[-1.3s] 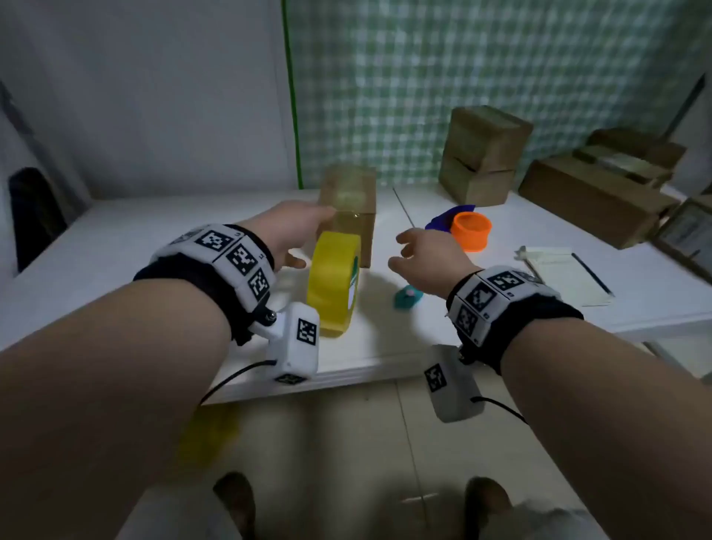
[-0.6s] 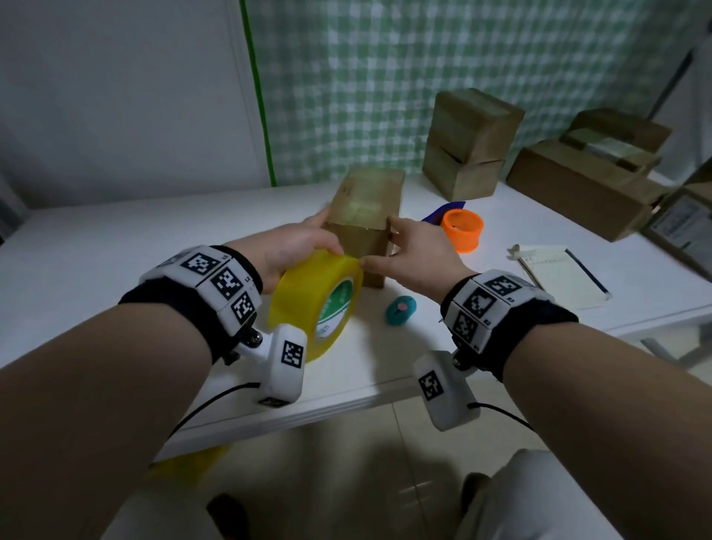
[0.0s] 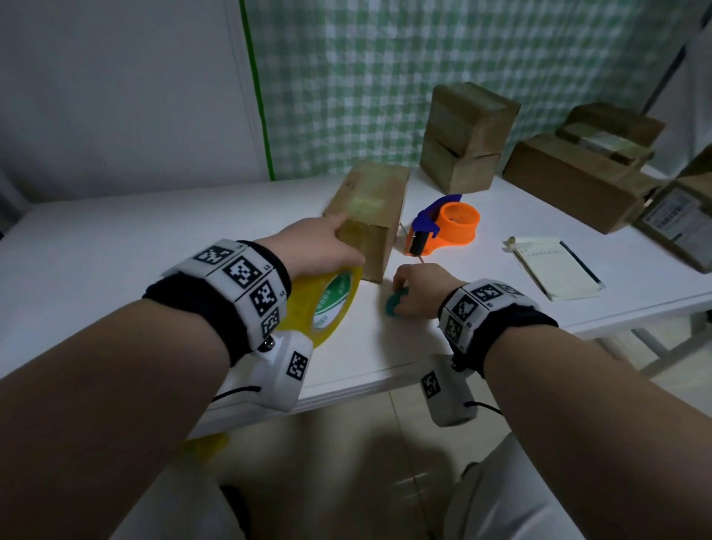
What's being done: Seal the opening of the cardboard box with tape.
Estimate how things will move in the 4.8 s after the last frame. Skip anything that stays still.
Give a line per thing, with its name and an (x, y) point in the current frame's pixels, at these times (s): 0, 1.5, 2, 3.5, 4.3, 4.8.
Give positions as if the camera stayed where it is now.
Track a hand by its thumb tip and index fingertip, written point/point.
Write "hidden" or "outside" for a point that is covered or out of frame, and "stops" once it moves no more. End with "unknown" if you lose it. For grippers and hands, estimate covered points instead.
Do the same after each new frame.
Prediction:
yellow tape roll: (324, 302) (314, 295) (314, 294) (314, 290) (281, 295) (214, 277)
small teal cutter: (394, 302) (350, 205) (350, 219) (370, 239) (378, 246) (360, 308)
left hand: (368, 254)/(352, 211) (371, 267)/(346, 268) (373, 267)/(350, 268) (362, 269)/(347, 265) (319, 263)/(293, 232) (285, 283)/(272, 268)
right hand: (398, 306)/(399, 290) (347, 207)/(352, 205) (348, 221)/(355, 223) (373, 239)/(380, 239) (386, 245)/(388, 258) (363, 306)/(363, 296)

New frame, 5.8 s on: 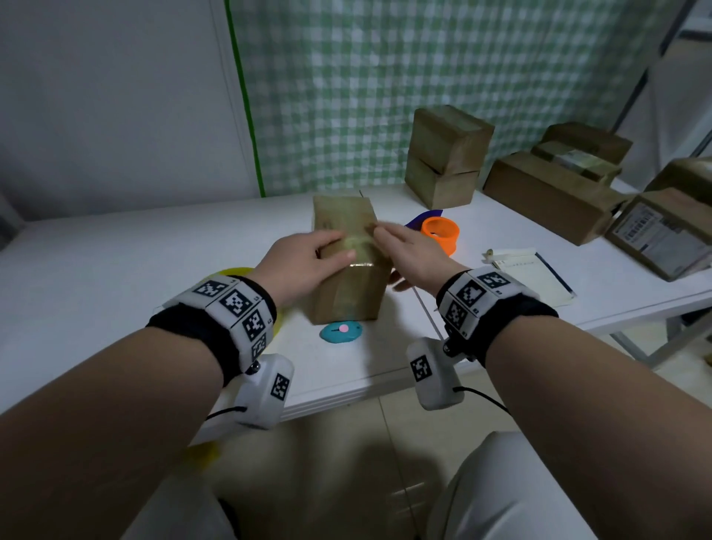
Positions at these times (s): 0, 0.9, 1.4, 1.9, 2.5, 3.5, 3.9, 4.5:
small taped cardboard box: (349, 258) (344, 261) (346, 261) (343, 260) (344, 261) (342, 258) (345, 253) (341, 192)
left hand: (356, 250)/(344, 230) (344, 300)/(323, 227) (362, 276)/(354, 230) (350, 297)/(357, 232) (347, 305)/(355, 232) (327, 287)/(332, 234) (296, 274)/(323, 231) (294, 223)/(297, 202)
right hand: (376, 228)/(369, 221) (366, 246)/(360, 227) (368, 246)/(360, 228) (352, 261)/(358, 229) (349, 286)/(360, 229) (366, 274)/(363, 227) (323, 268)/(365, 229) (337, 196)/(362, 166)

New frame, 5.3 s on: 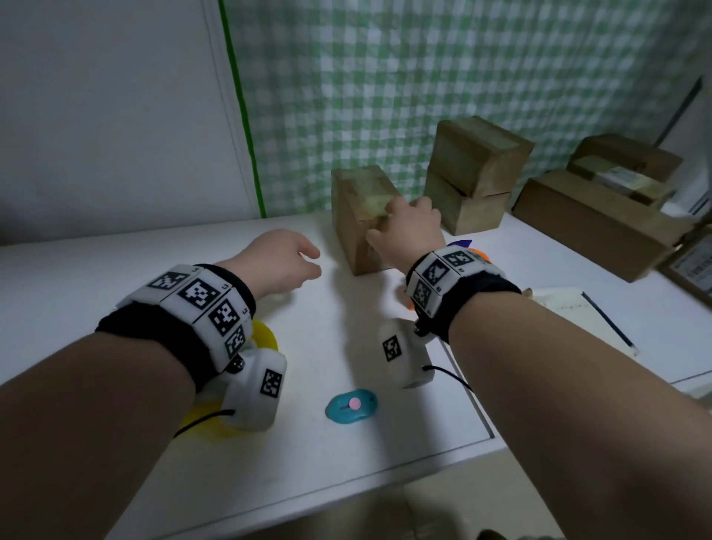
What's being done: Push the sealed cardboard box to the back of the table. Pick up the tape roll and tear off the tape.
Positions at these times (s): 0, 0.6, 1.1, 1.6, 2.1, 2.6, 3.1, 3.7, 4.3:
small taped cardboard box: (365, 217) (374, 229) stops
yellow tape roll: (236, 373) (223, 363) (267, 354) (348, 357) (337, 374) (339, 384) (342, 385) stops
small teal cutter: (352, 406) (346, 409) (402, 364) (414, 390) stops
left hand: (320, 266)/(320, 252) (282, 388)/(264, 315) (293, 343)/(273, 279) (348, 360)/(317, 287) (321, 312)/(315, 305) (324, 315)/(323, 322) (323, 309)/(325, 314) (326, 296)/(329, 307) (325, 310)/(330, 305)
right hand: (374, 229)/(391, 212) (351, 414)/(349, 380) (404, 356)/(424, 356) (363, 321)/(374, 292) (340, 366)/(350, 301) (339, 327)/(337, 312) (346, 307)/(345, 312) (353, 293)/(353, 305) (359, 306)/(381, 289)

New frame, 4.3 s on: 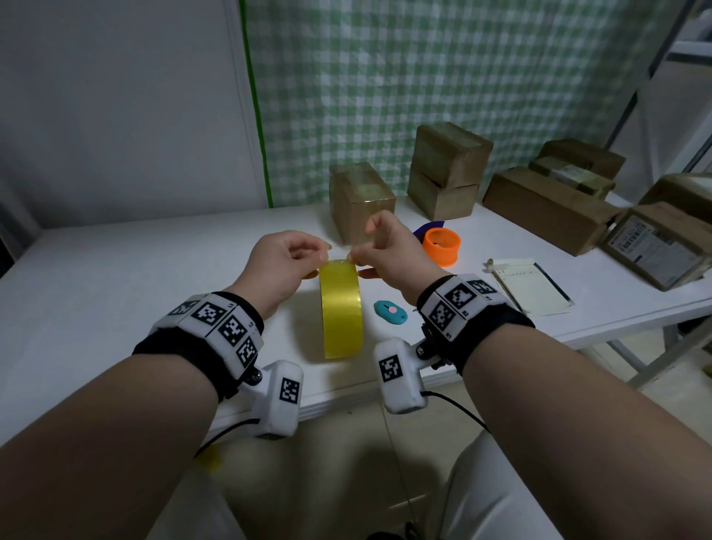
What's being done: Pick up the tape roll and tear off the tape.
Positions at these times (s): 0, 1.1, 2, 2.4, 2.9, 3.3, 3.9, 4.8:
yellow tape roll: (342, 308) (343, 312) (344, 314) (345, 314) (343, 312) (347, 311) (317, 278) (335, 275)
left hand: (326, 256)/(331, 249) (333, 264)/(336, 255) (335, 261)/(336, 263) (335, 259)/(328, 267) (326, 261)/(316, 269) (333, 266)/(332, 277) (341, 284)/(324, 246) (365, 286)/(359, 263)
right hand: (351, 254)/(367, 237) (349, 258)/(346, 254) (338, 258)/(337, 262) (339, 255)/(347, 264) (335, 256)/(352, 264) (354, 265)/(357, 274) (387, 295)/(391, 299) (379, 279)/(372, 283)

